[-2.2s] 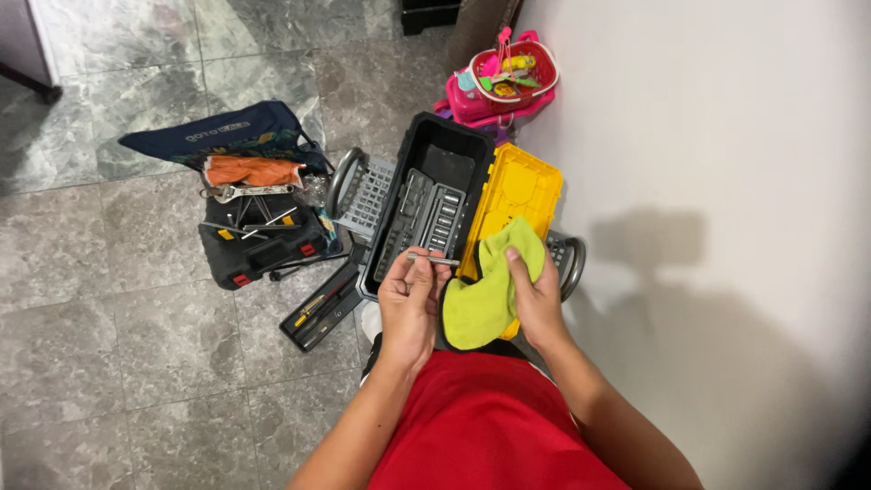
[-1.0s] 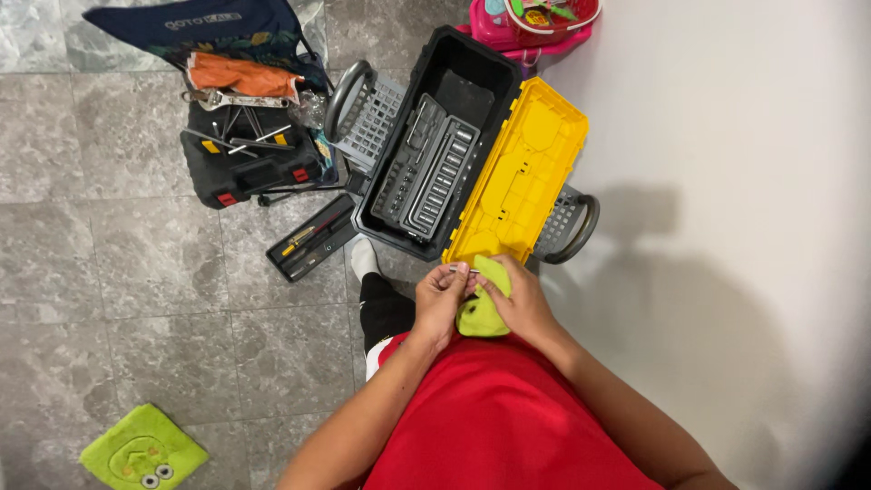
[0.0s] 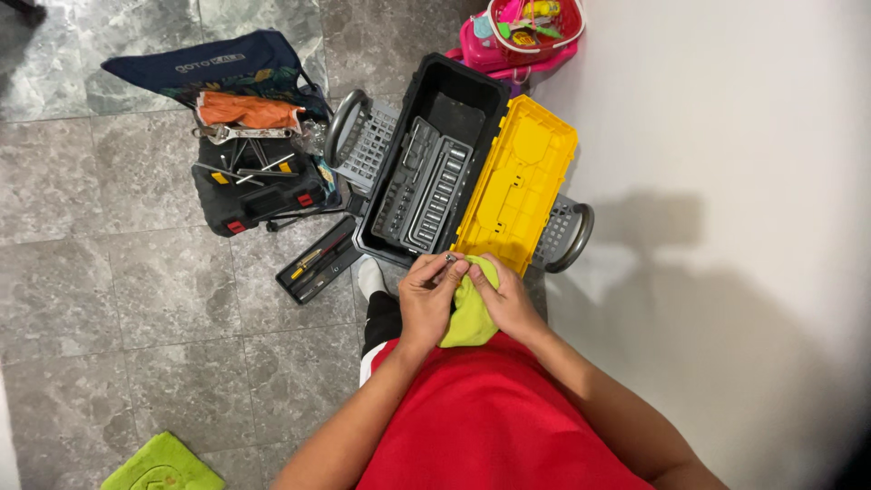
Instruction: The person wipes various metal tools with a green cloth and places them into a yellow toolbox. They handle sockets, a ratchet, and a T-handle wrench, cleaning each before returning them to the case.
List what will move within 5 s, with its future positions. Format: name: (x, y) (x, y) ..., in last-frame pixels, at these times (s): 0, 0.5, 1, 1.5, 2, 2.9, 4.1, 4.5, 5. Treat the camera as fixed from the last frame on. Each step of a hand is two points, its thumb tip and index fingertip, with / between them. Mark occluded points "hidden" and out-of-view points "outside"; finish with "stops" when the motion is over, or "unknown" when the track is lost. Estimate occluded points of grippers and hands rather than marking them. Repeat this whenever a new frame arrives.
green cleaning cloth: (471, 306) (478, 295) (486, 282) (495, 291) (499, 310) (499, 319) (500, 296) (506, 278) (521, 281)
metal socket extension bar: (459, 260) (450, 247) (451, 247) (462, 252) (471, 253) (470, 272) hidden hidden (493, 267)
left hand: (464, 266)/(464, 258) (435, 245)/(449, 243) (441, 248)/(448, 239) (453, 253)/(459, 244) (463, 253)/(470, 244) (474, 277)/(478, 266) (487, 286)/(484, 248) (493, 283)/(487, 239) (501, 279)/(494, 256)
right hand: (472, 269)/(469, 266) (494, 246)/(487, 241) (481, 257)/(488, 236) (485, 263)/(493, 252) (508, 263)/(500, 260) (500, 271)/(493, 271) (490, 274)/(491, 267) (501, 269)/(502, 256) (514, 263)/(509, 251)

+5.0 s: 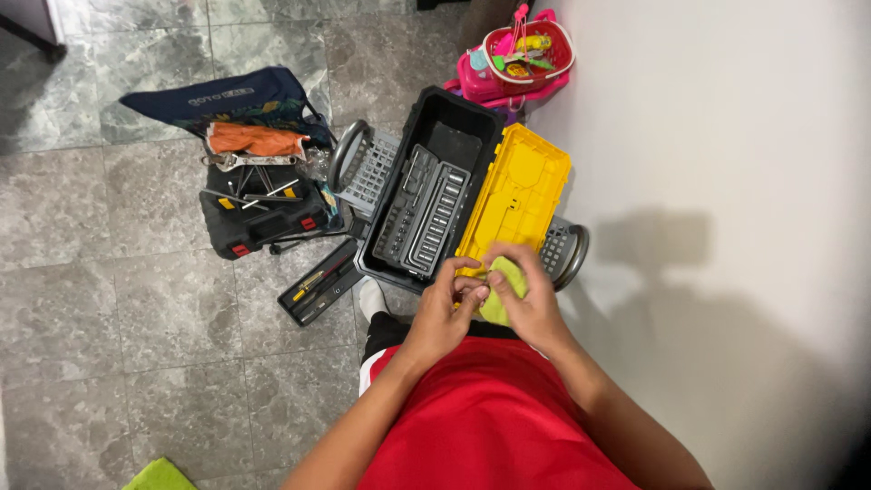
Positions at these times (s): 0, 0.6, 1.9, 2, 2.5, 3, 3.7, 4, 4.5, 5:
green cleaning cloth: (501, 290) (469, 292) (467, 312) (462, 310) (444, 255) (454, 288) (469, 322) (457, 317) (427, 261) (440, 300)
metal socket extension bar: (475, 278) (461, 273) (444, 269) (438, 263) (421, 246) (430, 258) (434, 272) (432, 267) (417, 266) (411, 262)
left hand: (482, 289)/(476, 267) (456, 272)/(453, 261) (450, 268)/(448, 260) (444, 265)/(442, 258) (420, 248)/(422, 244) (432, 263)/(431, 253) (434, 274)/(439, 269) (431, 267)/(434, 263) (415, 267)/(418, 261) (412, 263)/(414, 256)
right hand: (494, 272)/(490, 261) (473, 288)/(476, 262) (460, 263)/(461, 266) (457, 261)/(460, 266) (440, 257)/(444, 245) (444, 257)/(446, 257) (451, 271)/(448, 292) (452, 268)/(442, 284) (435, 270)/(436, 248) (427, 261)/(437, 259)

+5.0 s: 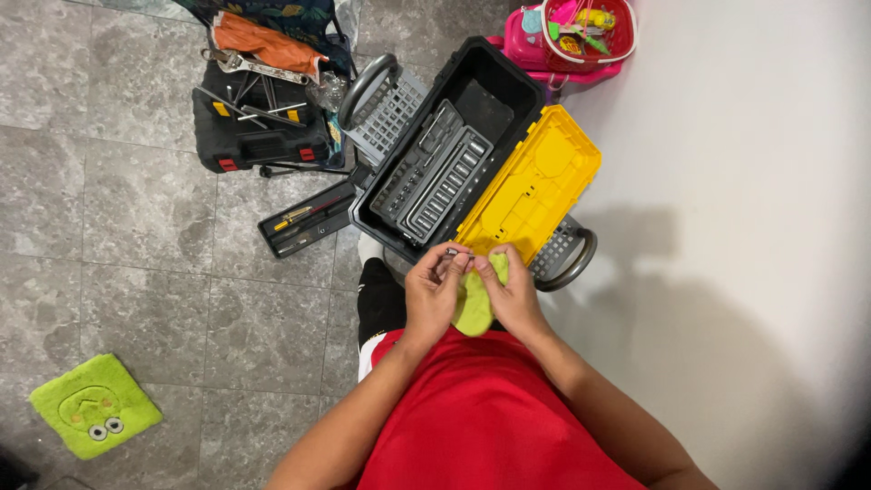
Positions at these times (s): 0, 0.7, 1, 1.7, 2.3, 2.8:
green cleaning cloth: (478, 297) (515, 232) (513, 209) (523, 218) stops
metal socket extension bar: (461, 255) (436, 239) (412, 202) (454, 177) (450, 156) (448, 157)
left hand: (464, 258)/(467, 250) (436, 234)/(442, 232) (426, 208)/(425, 200) (441, 159)/(439, 135) (429, 145)/(429, 115) (426, 150)/(426, 116)
right hand: (480, 259)/(487, 257) (539, 213)/(555, 205) (517, 213)/(544, 194) (459, 172)/(454, 170) (459, 143)/(461, 143) (457, 143)/(460, 142)

